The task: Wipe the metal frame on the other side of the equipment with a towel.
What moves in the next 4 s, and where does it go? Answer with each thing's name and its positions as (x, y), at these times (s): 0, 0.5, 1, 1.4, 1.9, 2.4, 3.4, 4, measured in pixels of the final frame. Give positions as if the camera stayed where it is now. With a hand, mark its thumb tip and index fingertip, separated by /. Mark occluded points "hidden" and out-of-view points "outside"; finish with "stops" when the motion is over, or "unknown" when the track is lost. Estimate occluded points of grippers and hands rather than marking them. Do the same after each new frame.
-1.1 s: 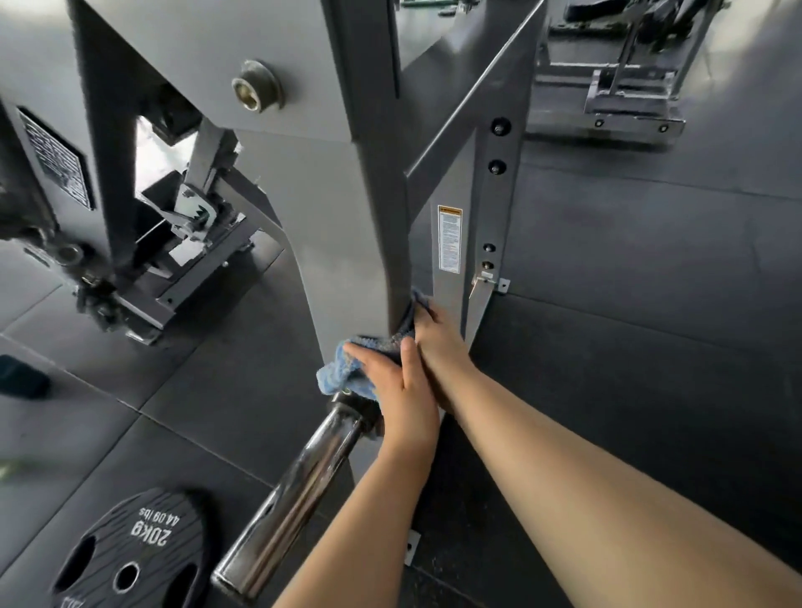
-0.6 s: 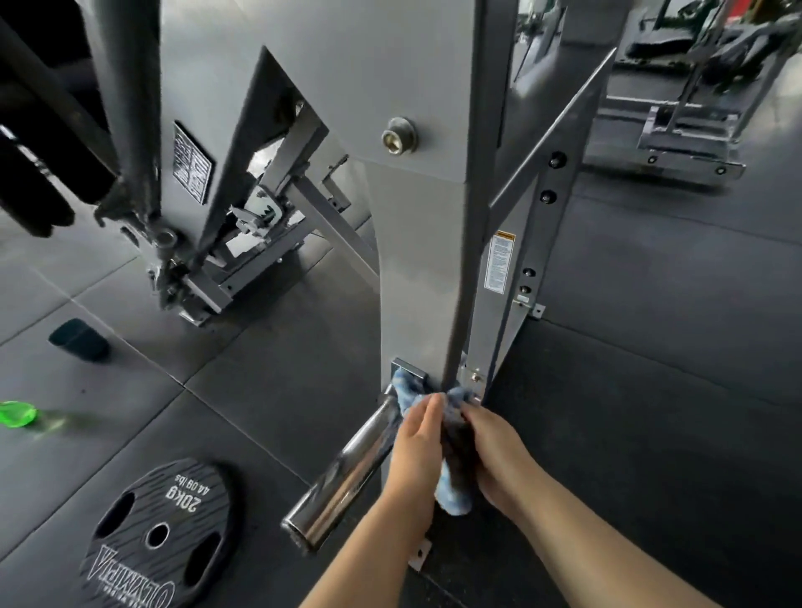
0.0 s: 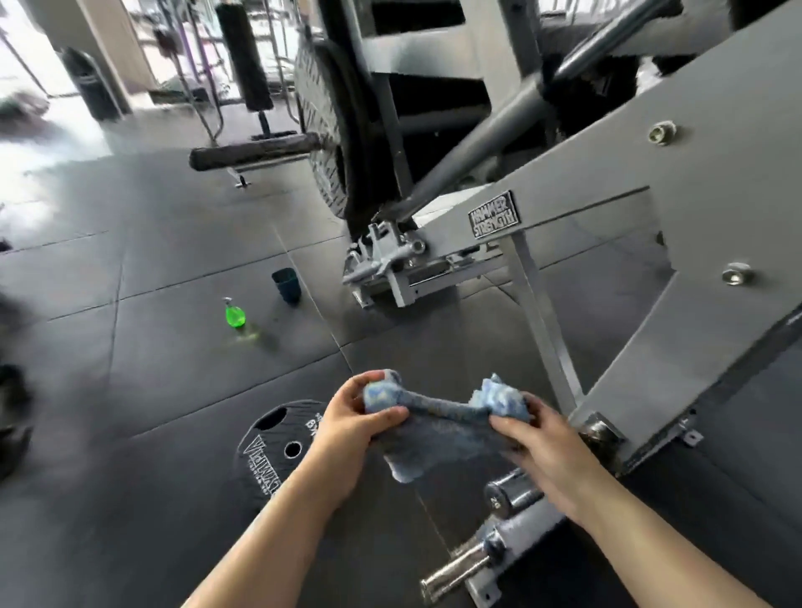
blue wavy-patterned towel: (441, 424) (148, 426) (48, 365) (31, 290) (26, 241) (111, 214) (237, 202) (267, 250)
left hand: (406, 416)/(393, 379) (83, 433)/(55, 408) outside outside outside (81, 204)/(78, 202) (232, 198)/(242, 197) (253, 235)/(258, 237)
right hand: (488, 420)/(486, 399) (221, 404)/(226, 402) (130, 323)/(129, 326) (101, 275)/(101, 262) (93, 220)/(96, 229) (141, 227)/(143, 220) (241, 201)/(241, 199) (273, 250)/(275, 249)

